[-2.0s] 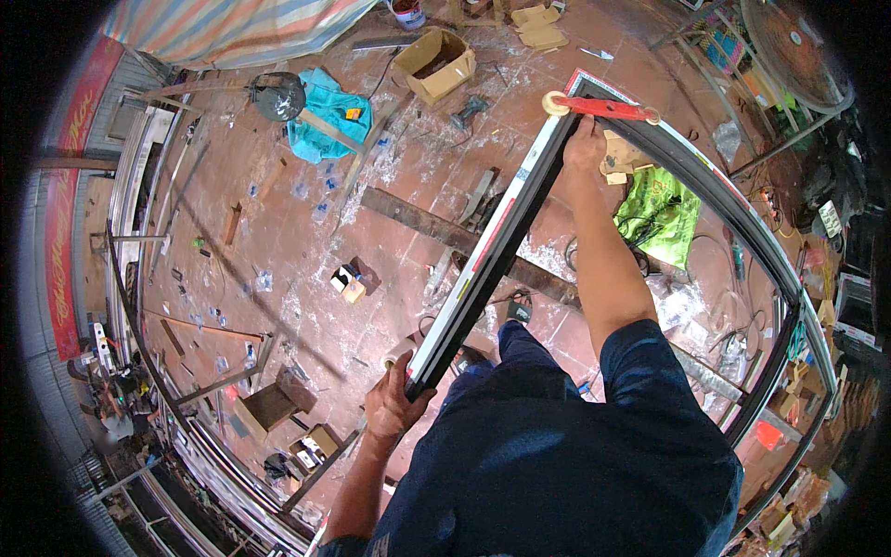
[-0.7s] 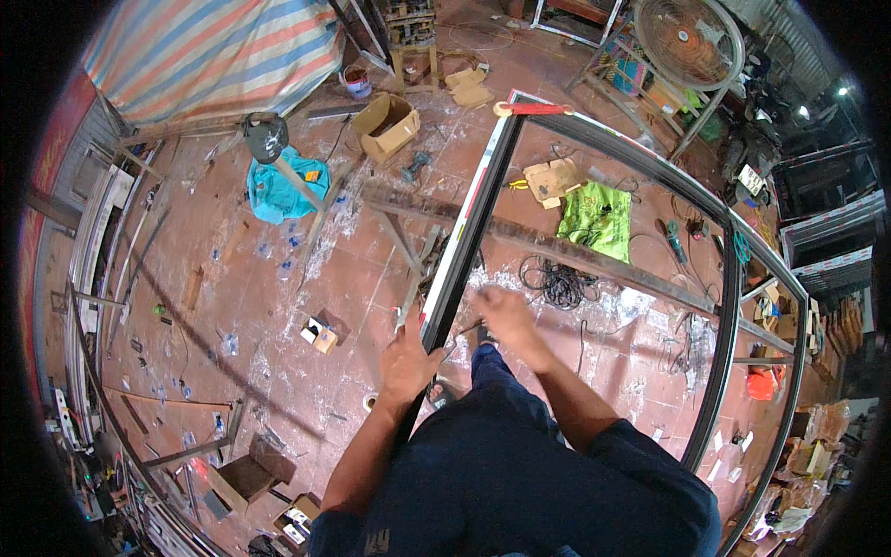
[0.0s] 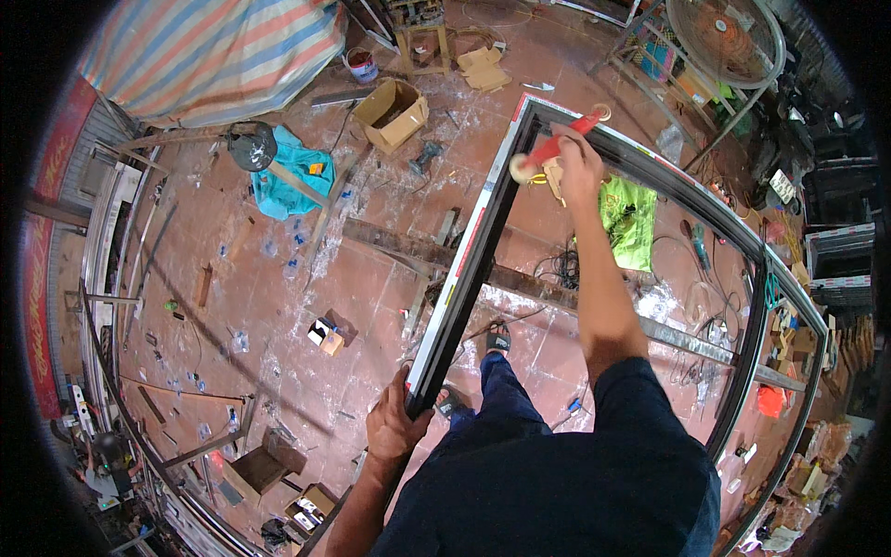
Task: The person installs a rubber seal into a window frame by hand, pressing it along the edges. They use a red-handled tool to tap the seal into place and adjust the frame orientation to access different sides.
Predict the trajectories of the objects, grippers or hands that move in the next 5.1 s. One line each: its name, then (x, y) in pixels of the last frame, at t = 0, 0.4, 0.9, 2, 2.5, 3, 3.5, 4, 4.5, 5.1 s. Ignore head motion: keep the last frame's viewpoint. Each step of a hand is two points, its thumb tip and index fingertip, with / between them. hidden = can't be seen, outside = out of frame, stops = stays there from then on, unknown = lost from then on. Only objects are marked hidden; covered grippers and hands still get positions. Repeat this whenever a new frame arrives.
red-handled double-wheel roller tool: (560, 142) (418, 376) (424, 392) (451, 334) (467, 309) (464, 314) (442, 395) (441, 414) (430, 424) (444, 420)
black rubber seal strip: (436, 415) (430, 431) (426, 405) (415, 408) (413, 407) (413, 413) (406, 436) (404, 437) (404, 436) (411, 440)
left hand: (433, 412)/(403, 367) (443, 403)/(417, 363) (423, 379)/(417, 378) (434, 320)/(436, 336) (455, 278)/(449, 303) (456, 298)/(447, 317) (433, 389)/(425, 397) (438, 422)/(428, 421) (429, 444)/(422, 429) (451, 446)/(439, 426)
right hand: (562, 145)/(561, 132) (443, 391)/(442, 365) (433, 383)/(428, 386) (416, 390)/(421, 395) (414, 390)/(419, 396) (413, 396)/(418, 403) (410, 420)/(414, 429) stops

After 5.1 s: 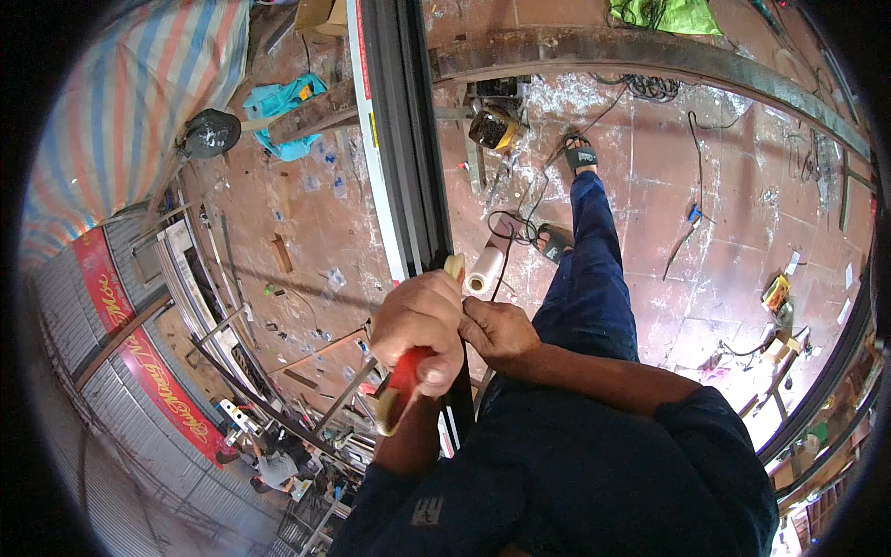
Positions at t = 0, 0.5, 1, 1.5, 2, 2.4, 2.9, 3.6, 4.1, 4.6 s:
red-handled double-wheel roller tool: (418, 348) (390, 322) (385, 330) (303, 306) (375, 467) (380, 466) (389, 462) (394, 466) (390, 457) (382, 446)
black rubber seal strip: (464, 343) (457, 337) (457, 337) (462, 325) (476, 290) (478, 314) (479, 300) (480, 288) (473, 276) (473, 251)
left hand: (442, 391)/(445, 343) (387, 360)/(412, 337) (371, 368)/(410, 334) (251, 314)/(319, 301) (352, 480)/(383, 458) (360, 478)/(390, 456) (373, 474)/(404, 452) (379, 479)/(410, 455) (373, 470)/(405, 447) (359, 460)/(398, 437)
right hand: (453, 320)/(468, 321) (451, 323)/(467, 324) (453, 322)/(469, 322) (459, 302)/(476, 305) (454, 183)/(470, 193) (464, 266)/(472, 279) (469, 249)/(473, 256) (462, 222)/(478, 220) (454, 168)/(464, 178) (448, 92)/(457, 103)

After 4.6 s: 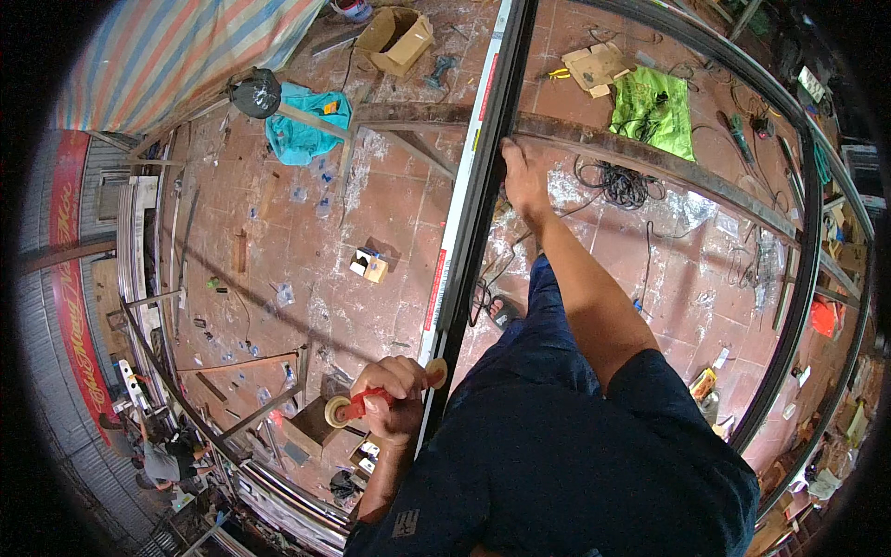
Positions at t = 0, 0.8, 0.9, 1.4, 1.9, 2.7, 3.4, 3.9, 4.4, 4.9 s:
red-handled double-wheel roller tool: (386, 394) (393, 375) (389, 370) (388, 354) (390, 337) (415, 241) (438, 196) (477, 69) (501, 66) (514, 46)
black rubber seal strip: (480, 265) (485, 247) (487, 246) (488, 242) (493, 223) (499, 180) (507, 175) (512, 167) (536, 149) (543, 142)
left hand: (362, 401)/(398, 393) (373, 380)/(406, 374) (370, 378)/(403, 372) (366, 362)/(401, 356) (371, 342)/(405, 338) (389, 240)/(427, 252) (419, 183)/(450, 215) (478, 56)/(491, 93) (506, 55)/(508, 89) (521, 35)/(521, 70)
right hand: (509, 142)/(504, 154) (511, 134)/(524, 124) (513, 124)/(527, 113) (511, 120)/(521, 117) (515, 95)/(520, 101) (519, 67)/(514, 79) (535, 9)/(529, 20) (525, 14)/(520, 36) (516, 52)/(519, 78) (514, 52)/(518, 77)

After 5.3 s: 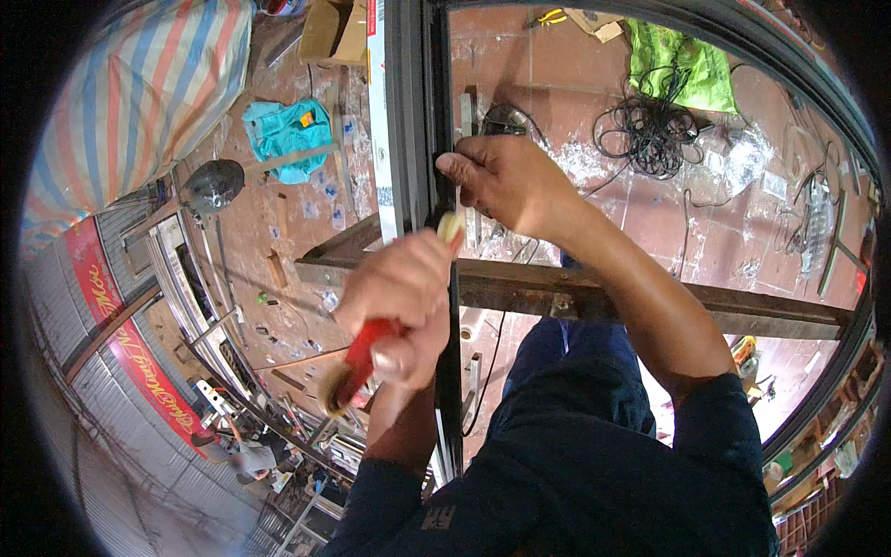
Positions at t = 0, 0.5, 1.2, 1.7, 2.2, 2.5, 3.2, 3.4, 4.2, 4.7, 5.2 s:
red-handled double-wheel roller tool: (390, 317) (385, 295) (367, 203) (368, 160) (356, 213) (362, 199) (356, 69) (312, 104) (350, 47) (310, 367) (431, 499)
black rubber seal strip: (500, 320) (498, 327) (494, 333) (491, 345) (492, 347) (493, 347) (487, 343) (480, 350) (496, 340) (512, 335) (512, 335)
left hand: (384, 382)/(419, 312) (358, 347)/(415, 293) (333, 212)/(409, 192) (319, 152)/(405, 141) (302, 235)/(384, 200) (316, 194)/(396, 171) (280, 33)/(388, 58) (197, 82)/(329, 69) (298, 2)/(376, 31) (387, 263)/(424, 269) (445, 486)/(453, 478)
right hand: (440, 160)/(466, 177) (439, 161)/(464, 188) (497, 88)/(457, 169) (492, 95)/(453, 154) (446, 175)/(460, 179) (444, 173)/(457, 177) (440, 169)/(457, 181) (439, 168)/(457, 182) (441, 171)/(458, 175) (489, 164)/(470, 159) (471, 242)/(465, 189)

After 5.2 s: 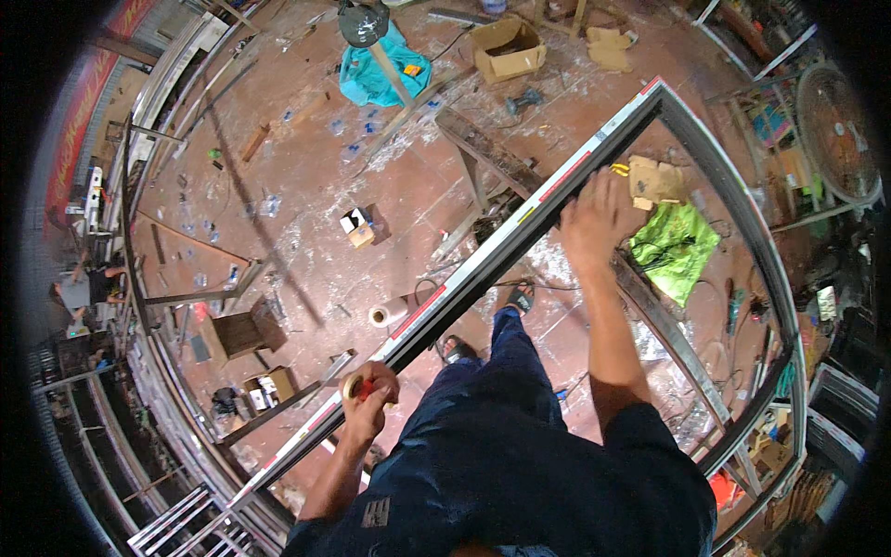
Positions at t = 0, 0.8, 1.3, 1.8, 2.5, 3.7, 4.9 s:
red-handled double-wheel roller tool: (366, 389) (339, 446) (402, 429) (421, 394) (668, 86) (645, 121) (645, 121)
black rubber seal strip: (436, 348) (436, 348) hidden hidden (440, 359) (507, 318) (382, 400)
left hand: (385, 385)/(387, 388) (364, 424)/(356, 431) (438, 399)/(420, 393) (479, 334)/(467, 331) (453, 386)/(436, 383) (421, 368)/(447, 365) (292, 499)/(290, 495)
right hand: (572, 202)/(595, 176) (610, 166)/(624, 146) (634, 123)/(638, 103) (563, 205)/(537, 194) (678, 97)/(671, 75) (434, 409)/(441, 390) (456, 325)/(452, 325)

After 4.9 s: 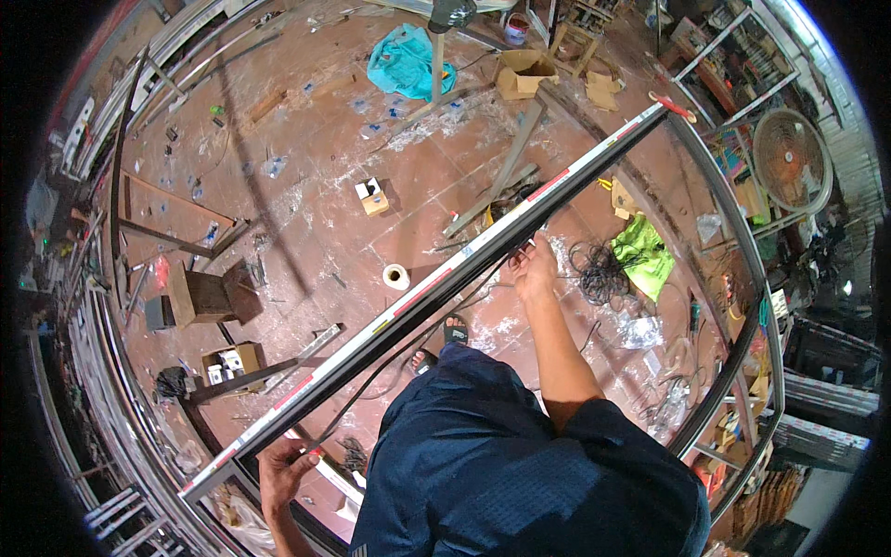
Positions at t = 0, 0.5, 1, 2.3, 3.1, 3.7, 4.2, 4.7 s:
black rubber seal strip: (411, 348) (441, 324) (431, 311) (441, 303) (434, 310) (436, 309) (434, 305) (468, 282)
left hand: (315, 455)/(310, 452) (307, 422)/(308, 413) (322, 397)/(322, 389) (355, 365)/(353, 373) (365, 367)/(363, 364) (370, 366)/(366, 361) (369, 367)/(359, 362) (432, 323)/(424, 319)
right hand: (539, 232)/(531, 236) (531, 232)/(530, 242) (524, 234)/(523, 246) (519, 238)/(510, 249) (504, 250)/(493, 256) (506, 248)/(492, 252) (501, 252)/(497, 263) (507, 246)/(501, 255)

